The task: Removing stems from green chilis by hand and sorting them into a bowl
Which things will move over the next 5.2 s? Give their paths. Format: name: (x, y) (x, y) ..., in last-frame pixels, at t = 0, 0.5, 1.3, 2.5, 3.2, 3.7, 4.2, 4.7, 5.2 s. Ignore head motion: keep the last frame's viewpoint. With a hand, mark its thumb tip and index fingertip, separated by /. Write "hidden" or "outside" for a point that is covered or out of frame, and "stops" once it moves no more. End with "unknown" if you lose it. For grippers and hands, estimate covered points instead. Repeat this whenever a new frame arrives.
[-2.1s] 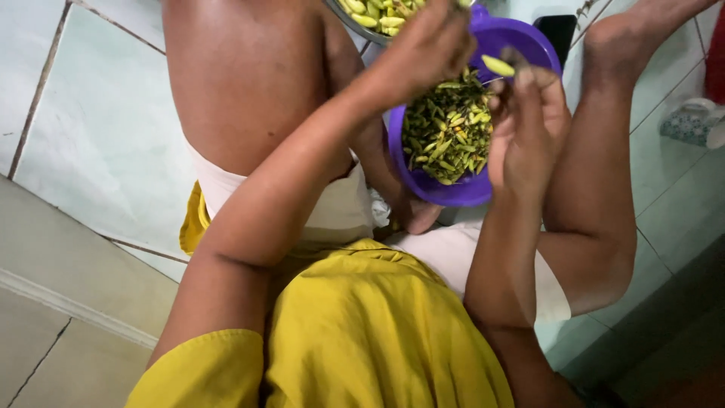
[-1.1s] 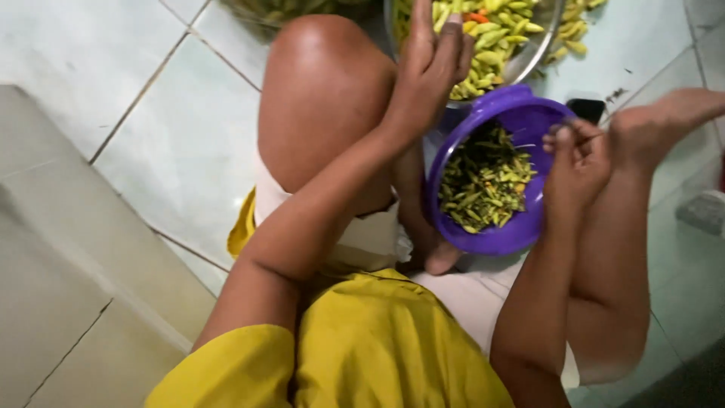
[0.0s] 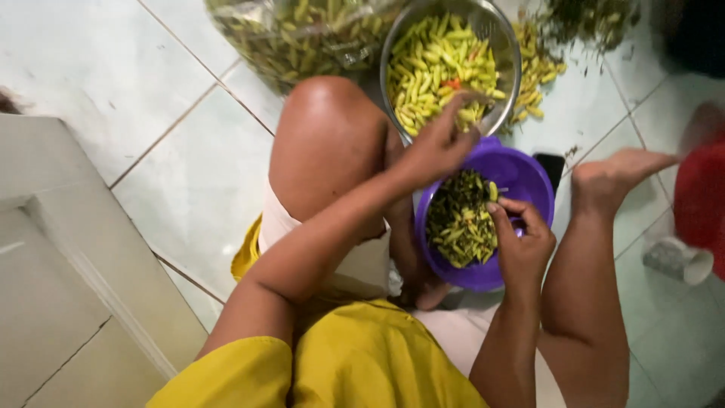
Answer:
purple plastic bowl: (485, 215) (485, 215) (485, 215) (485, 215) (485, 215) (485, 215) (485, 215) (485, 215) (550, 231)
green chili: (493, 192) (498, 167) hidden outside hidden hidden hidden hidden hidden
left hand: (477, 132)/(483, 97) (511, 168)/(504, 162) (273, 20)/outside (19, 34)/outside (3, 20)/(2, 18) outside (495, 71)/(512, 39) (523, 181)/(543, 170) (484, 174)/(488, 141)
right hand: (489, 208)/(498, 203) (504, 185)/(514, 183) (413, 209)/(410, 197) (300, 185)/(288, 174) (307, 184)/(296, 174) (311, 180)/(302, 166) (452, 240)/(449, 223) (525, 216)/(531, 207) (558, 261)/(589, 257)

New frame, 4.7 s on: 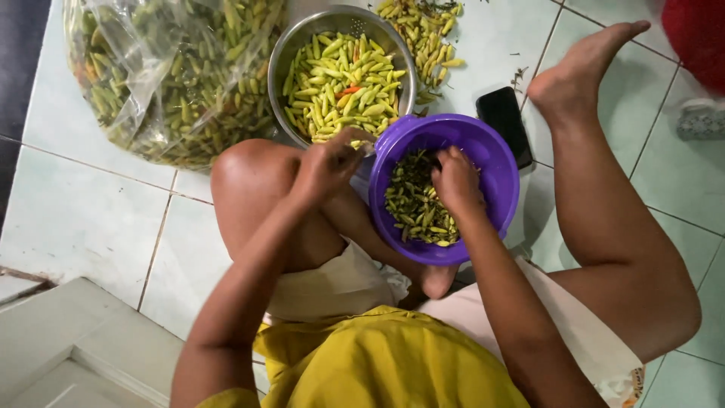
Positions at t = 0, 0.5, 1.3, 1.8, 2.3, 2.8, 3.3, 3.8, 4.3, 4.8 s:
purple plastic bowl: (444, 189) (428, 178) (398, 191) (405, 192) (391, 184) (400, 177) (398, 177) (403, 174) stops
green chili: hidden hidden hidden hidden hidden (405, 163) (400, 200) (376, 208) stops
left hand: (366, 153)/(373, 138) (362, 160)/(352, 133) (337, 190)/(331, 169) (333, 199)/(322, 174) (339, 198)/(321, 187) (344, 193)/(330, 181) (340, 204)/(328, 200) (371, 222)/(371, 203) stops
right hand: (434, 172)/(437, 162) (478, 195)/(504, 177) (443, 215)/(452, 209) (454, 218)/(467, 210) (437, 196)/(446, 187) (398, 168)/(407, 159) (404, 199)/(406, 188) (383, 208)/(386, 202) (392, 196)/(395, 184) (388, 191)/(388, 185)

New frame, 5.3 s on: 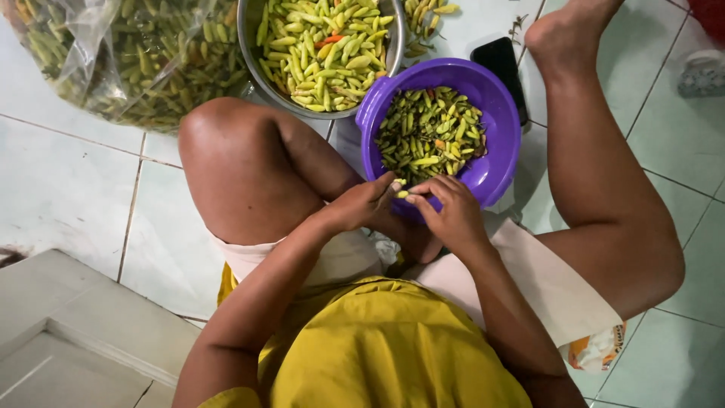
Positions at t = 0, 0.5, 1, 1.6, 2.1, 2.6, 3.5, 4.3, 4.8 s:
green chili: (403, 194) (406, 194) (405, 194) (404, 193) (400, 201) (395, 204) (386, 209) hidden hidden
green chili: hidden hidden (423, 177) (433, 189) (415, 190) (405, 199) (410, 201) hidden hidden
left hand: (397, 189)/(393, 171) (402, 188)/(401, 170) (404, 186)/(400, 169) (400, 184)/(406, 180) (400, 187)/(401, 182) (396, 188)/(401, 184) (396, 191)/(417, 199) (295, 77)/(329, 94) (413, 153)/(421, 138)
right hand: (412, 200)/(414, 196) (463, 161)/(463, 143) (442, 186)/(439, 183) (456, 195)/(450, 190) (430, 189)/(429, 186) (418, 202)/(416, 200) (426, 200)/(421, 203) (408, 140)/(411, 130) (438, 160)/(438, 154)

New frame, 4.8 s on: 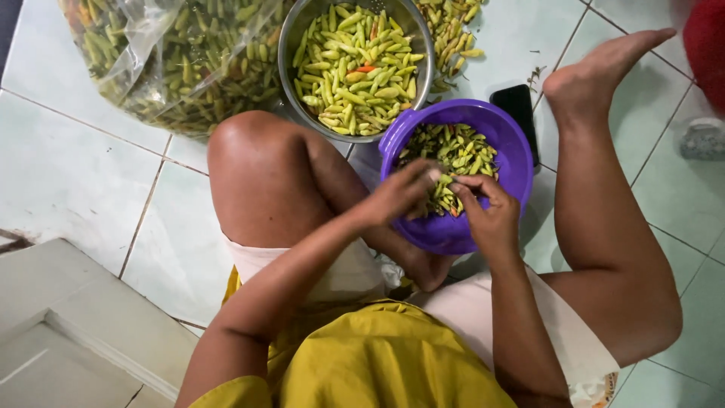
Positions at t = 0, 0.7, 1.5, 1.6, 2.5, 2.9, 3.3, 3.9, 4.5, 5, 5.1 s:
green chili: hidden hidden (436, 155) (428, 176) hidden hidden hidden hidden hidden hidden hidden
green chili: hidden hidden hidden hidden hidden (452, 154) (451, 179) (425, 182) hidden hidden hidden
left hand: (432, 177)/(440, 165) (423, 242)/(430, 199) (380, 125)/(394, 133) (419, 162)/(419, 167) (403, 150)/(404, 149) (369, 115)/(349, 77) (379, 128)/(371, 94) (427, 187)/(435, 169) (429, 188)/(427, 176) (427, 191)/(430, 188) (422, 182)/(422, 178)
right hand: (455, 186)/(455, 181) (460, 206)/(458, 203) (439, 170)/(444, 169) (435, 187)/(439, 185) (445, 153)/(451, 150) (444, 164)/(449, 162) (450, 197)/(456, 184) (436, 195)/(436, 186) (439, 193)/(441, 188) (455, 200)/(455, 204) (444, 203)/(451, 193)

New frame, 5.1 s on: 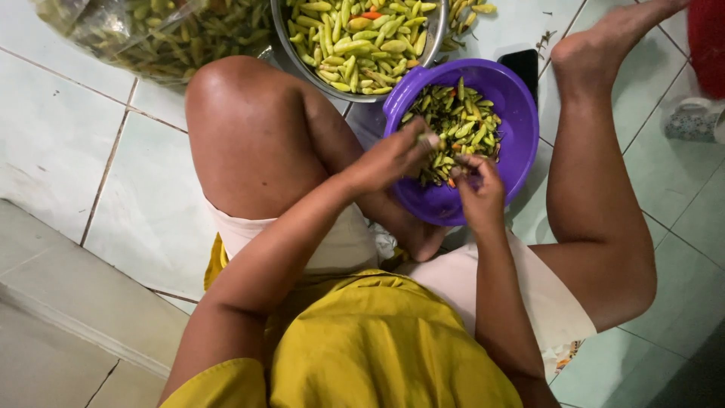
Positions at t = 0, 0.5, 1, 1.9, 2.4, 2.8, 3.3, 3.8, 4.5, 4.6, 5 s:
green chili: hidden hidden hidden hidden hidden hidden hidden hidden (486, 122) (480, 138) hidden
left hand: (434, 149)/(433, 144) (369, 64)/(375, 82) (439, 153)/(434, 159) (426, 160)/(443, 167) (349, 64)/(369, 28) (426, 129)/(446, 114) (438, 159)/(433, 148) (433, 177)/(429, 171) (380, 65)/(373, 18) (406, 90)/(414, 54) (441, 163)/(443, 150)
right hand: (449, 171)/(457, 161) (441, 146)/(447, 136) (454, 151)/(457, 149) (466, 151)/(475, 140) (456, 136)/(466, 137) (459, 160)/(465, 145) (444, 174)/(447, 163) (440, 191)/(443, 189) (497, 137)/(505, 128) (483, 145)/(488, 127) (457, 170)/(457, 157)

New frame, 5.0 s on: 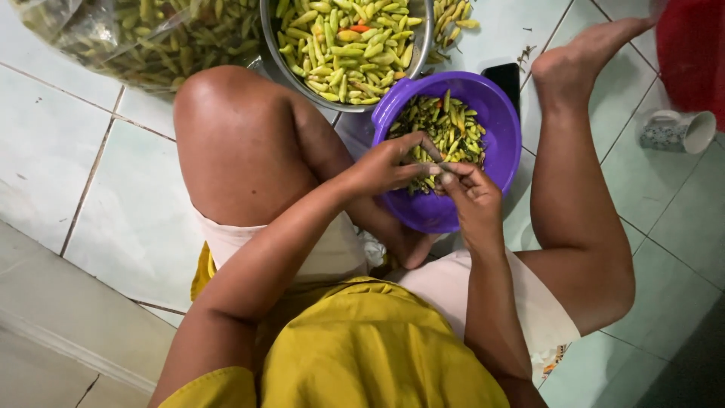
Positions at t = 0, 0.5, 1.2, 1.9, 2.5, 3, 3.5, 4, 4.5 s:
green chili: hidden hidden hidden hidden hidden (466, 154) (426, 165) (414, 171) (420, 173)
left hand: (433, 170)/(435, 158) (434, 167)/(426, 164) (376, 81)/(374, 62) (411, 136)/(421, 116) (407, 159)/(414, 143) (409, 158)/(414, 142) (408, 165)/(412, 147) (404, 179)/(412, 152) (414, 176)/(429, 153)
right hand: (448, 177)/(448, 165) (437, 181)/(435, 182) (456, 137)/(463, 112) (468, 169)/(472, 150) (458, 131)/(456, 115) (479, 149)/(477, 136) (427, 181)/(431, 167) (410, 182)/(408, 183) (420, 189)/(424, 183)

